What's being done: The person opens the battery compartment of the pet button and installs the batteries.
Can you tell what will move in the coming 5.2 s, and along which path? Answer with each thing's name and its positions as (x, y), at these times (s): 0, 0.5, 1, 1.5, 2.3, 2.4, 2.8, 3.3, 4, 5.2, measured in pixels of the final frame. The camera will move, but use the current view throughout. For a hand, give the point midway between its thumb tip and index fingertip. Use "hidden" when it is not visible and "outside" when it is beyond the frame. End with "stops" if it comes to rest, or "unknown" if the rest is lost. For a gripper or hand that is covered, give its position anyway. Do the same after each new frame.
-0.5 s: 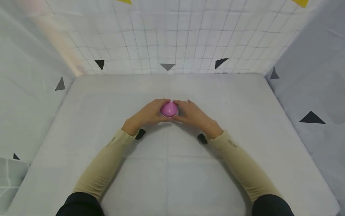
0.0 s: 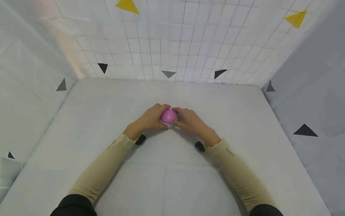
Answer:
left hand: (173, 118) (171, 117) (172, 114) (173, 110) (174, 109) (174, 109) (175, 113) (174, 116) stops

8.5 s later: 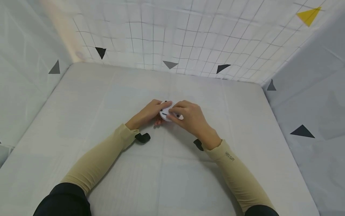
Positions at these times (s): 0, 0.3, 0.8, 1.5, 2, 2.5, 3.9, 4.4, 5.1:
white battery cover: (169, 113) (169, 112) (172, 114) (180, 112) (192, 107) (202, 106) (211, 107) hidden hidden
right hand: (172, 115) (172, 116) (172, 117) (182, 113) (194, 108) (203, 107) (210, 107) (201, 110) (200, 113)

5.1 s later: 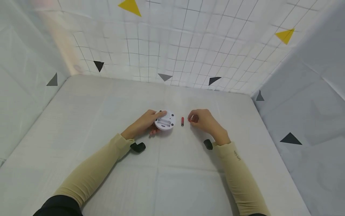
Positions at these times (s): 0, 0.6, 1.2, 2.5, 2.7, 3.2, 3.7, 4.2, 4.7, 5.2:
red and black battery: (190, 121) (190, 117) (179, 116) (169, 120) (168, 121) (166, 120) (166, 119) (163, 118) stops
right hand: (194, 121) (193, 116) (183, 116) (173, 121) (172, 121) (170, 120) (171, 117) stops

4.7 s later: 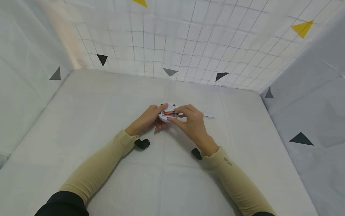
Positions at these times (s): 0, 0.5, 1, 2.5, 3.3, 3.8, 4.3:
right hand: (176, 116) (177, 114) (171, 116) (189, 109) (190, 118) (189, 120) (190, 116)

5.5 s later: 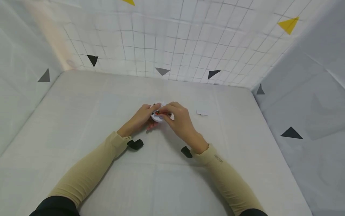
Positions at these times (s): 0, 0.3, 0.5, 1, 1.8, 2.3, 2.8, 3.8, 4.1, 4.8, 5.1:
white battery cover: (202, 113) (202, 113) (202, 113) (202, 113) (202, 113) (202, 113) (202, 113) (203, 113) (203, 114) (194, 111) (187, 111)
right hand: (164, 114) (161, 115) (160, 117) (159, 120) (161, 121) (166, 113) (183, 105) (206, 114) (207, 115) (195, 112) (189, 113)

